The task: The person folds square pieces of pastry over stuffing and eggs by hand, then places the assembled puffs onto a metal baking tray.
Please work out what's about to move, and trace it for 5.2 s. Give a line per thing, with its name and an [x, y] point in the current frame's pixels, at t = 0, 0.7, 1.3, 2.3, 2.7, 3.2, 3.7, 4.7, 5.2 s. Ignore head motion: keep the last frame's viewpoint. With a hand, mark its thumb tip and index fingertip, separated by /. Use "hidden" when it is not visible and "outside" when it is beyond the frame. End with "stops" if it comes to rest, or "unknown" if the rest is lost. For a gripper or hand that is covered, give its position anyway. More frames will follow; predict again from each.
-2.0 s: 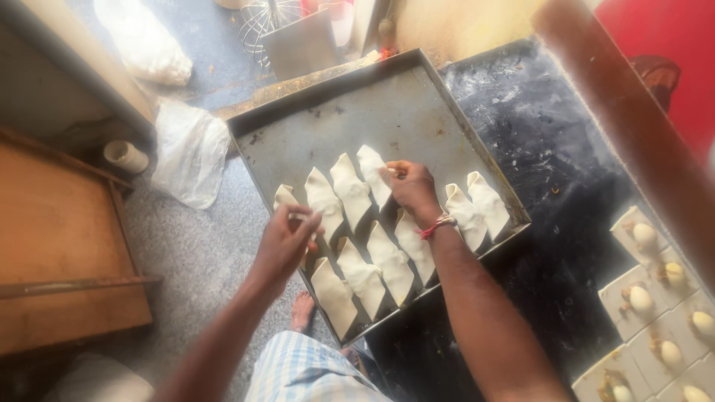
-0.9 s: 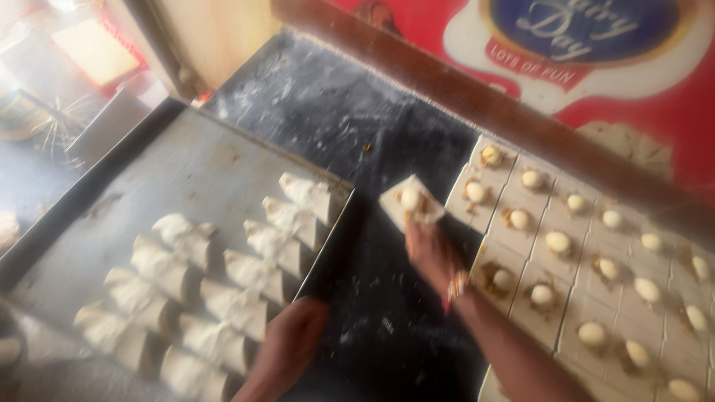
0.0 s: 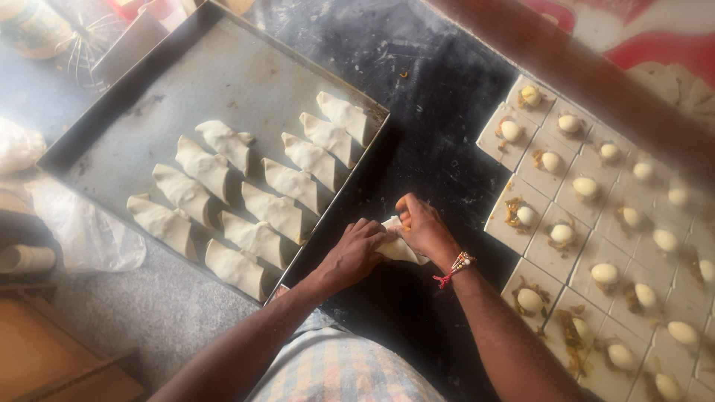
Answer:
egg puff pastry: [399, 242] [320, 189] [241, 124] stops
egg puff pastry: [511, 132] [511, 132] [511, 132] [423, 253] [414, 248] [407, 235] [264, 110] [261, 104] [261, 104]
egg puff pastry: [531, 97] [531, 97] [531, 97] [531, 97] [531, 97] [531, 97] [531, 97] [517, 106] [431, 258]
left hand: [386, 259]/[398, 235] [274, 162]/[277, 179] [207, 221]/[209, 215] [424, 253]/[433, 242] [405, 264]/[419, 240] [391, 218]/[381, 233] [166, 191]/[177, 197] [295, 217]/[295, 220] [420, 253]/[432, 239]
right hand: [393, 228]/[401, 209] [323, 177]/[321, 176] [275, 109]/[294, 100] [430, 288]/[422, 280] [416, 233]/[431, 222] [396, 218]/[391, 210] [245, 91]/[246, 90] [508, 126]/[511, 121] [423, 290]/[421, 280]

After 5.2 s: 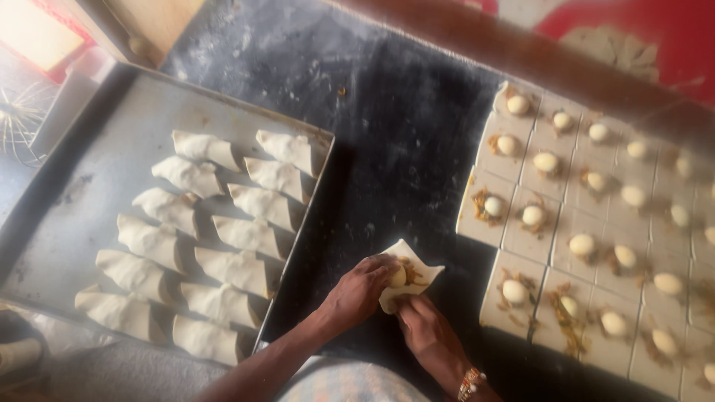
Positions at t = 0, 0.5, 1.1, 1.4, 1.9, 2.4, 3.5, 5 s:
egg puff pastry: [404, 275] [412, 273] [378, 274] [250, 197] [255, 153] stops
egg puff pastry: [490, 207] [490, 207] [490, 207] [490, 207] [490, 207] [490, 207] [445, 307] [304, 318]
metal baking tray: [159, 212] [159, 212] [159, 212] [159, 212] [159, 212] [155, 241] [219, 253] [219, 253]
left hand: [386, 279]/[395, 261] [399, 290]/[407, 265] [370, 252]/[366, 272] [168, 240]/[196, 250] [151, 302]/[133, 281] [152, 363]/[153, 366] [396, 356]/[388, 344] [271, 299]/[287, 303]
right hand: [398, 314]/[395, 304] [403, 257]/[411, 248] [378, 260]/[373, 253] [265, 188]/[260, 184] [239, 144]/[250, 134] [288, 328]/[306, 284] [447, 360]/[442, 348] [298, 321]/[290, 303]

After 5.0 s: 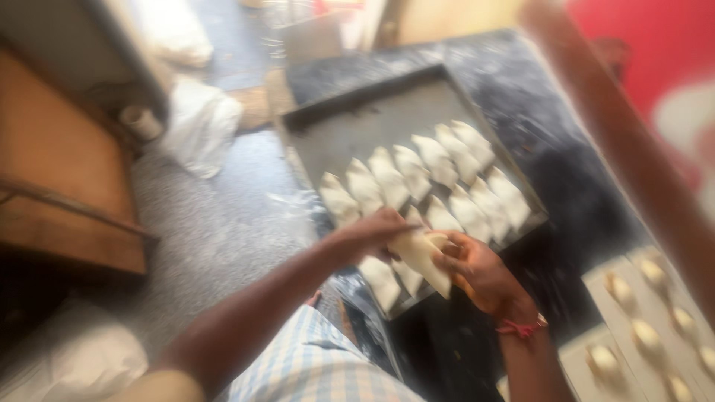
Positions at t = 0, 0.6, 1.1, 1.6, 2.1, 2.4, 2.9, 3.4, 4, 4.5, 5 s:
egg puff pastry: [423, 258] [304, 127] stops
egg puff pastry: [540, 383] [540, 383] [540, 383] [492, 376] [494, 368] [499, 355] [324, 139] [312, 123] stops
left hand: [419, 225]/[410, 239] [238, 226]/[239, 228] [413, 275]/[416, 277] [496, 382]/[503, 374] [487, 384]/[506, 369] [505, 341]/[485, 343] [273, 203]/[268, 205] [322, 208]/[325, 212] [462, 362]/[459, 360] outside outside
right hand: [437, 253]/[429, 239] [332, 167]/[343, 156] outside outside [500, 352]/[513, 344] [514, 338]/[505, 340] [334, 137]/[332, 136] [504, 284]/[508, 278] [470, 385]/[468, 371] outside outside

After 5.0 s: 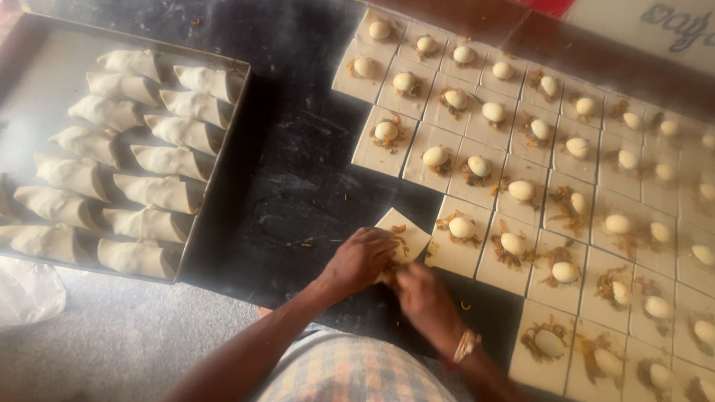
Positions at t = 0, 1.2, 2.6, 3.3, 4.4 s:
egg puff pastry: [400, 241] [267, 215] hidden hidden [56, 200]
egg puff pastry: [460, 229] hidden [439, 250] [420, 277] [97, 157]
left hand: [392, 255]/[395, 245] [187, 223]/[193, 210] [368, 288]/[369, 285] [421, 306]/[428, 271] [75, 382]/[96, 380]
right hand: [402, 283]/[398, 283] [237, 215]/[236, 211] [443, 301]/[445, 289] [423, 268]/[436, 264] [61, 153]/[68, 148]

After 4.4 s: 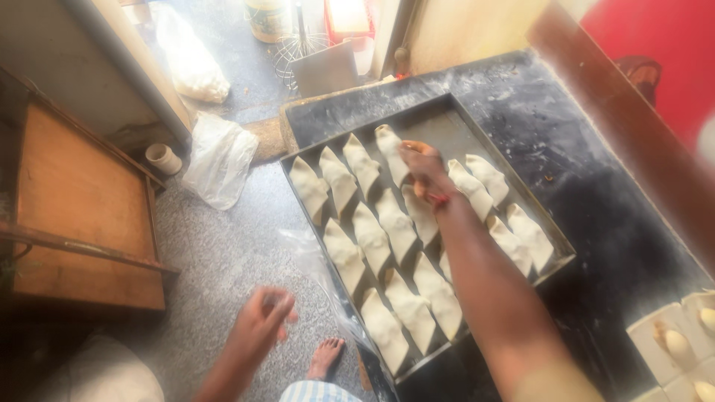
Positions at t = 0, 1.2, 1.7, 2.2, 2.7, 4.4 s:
egg puff pastry: [392, 153] hidden hidden hidden hidden [350, 150]
egg puff pastry: outside outside outside outside outside [375, 141]
left hand: [291, 299]/[288, 303] outside outside outside outside [263, 372]/[262, 374]
right hand: [399, 146]/[399, 143] outside outside outside outside [479, 229]/[487, 228]

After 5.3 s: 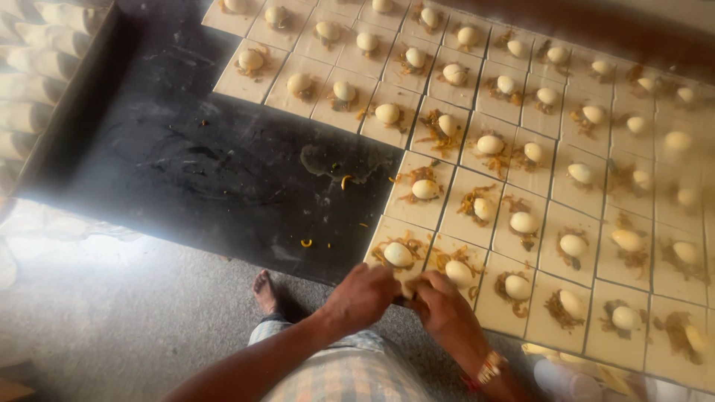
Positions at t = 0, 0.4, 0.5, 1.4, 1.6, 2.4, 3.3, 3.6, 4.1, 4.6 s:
egg puff pastry: [398, 255] [391, 253] [393, 255] [341, 188] [284, 145] outside stops
egg puff pastry: [250, 60] [250, 60] [250, 60] [250, 60] [250, 60] [250, 60] [250, 60] [270, 42] [219, 127] [208, 121]
left hand: [394, 293]/[392, 294] [391, 286]/[382, 242] [388, 281]/[387, 244] [320, 166]/[318, 184] [206, 119]/[221, 144] [62, 242]/[68, 244] [102, 152]/[108, 155] [148, 166]/[150, 160] [227, 136]/[235, 118] [203, 142]/[211, 110]
right hand: [412, 301]/[409, 287] [395, 245]/[404, 243] [389, 243]/[400, 237] [327, 170]/[321, 167] [285, 123]/[282, 126] outside [275, 70]/[272, 64] [285, 78]/[290, 77] [220, 180]/[218, 169] [226, 120]/[237, 124]

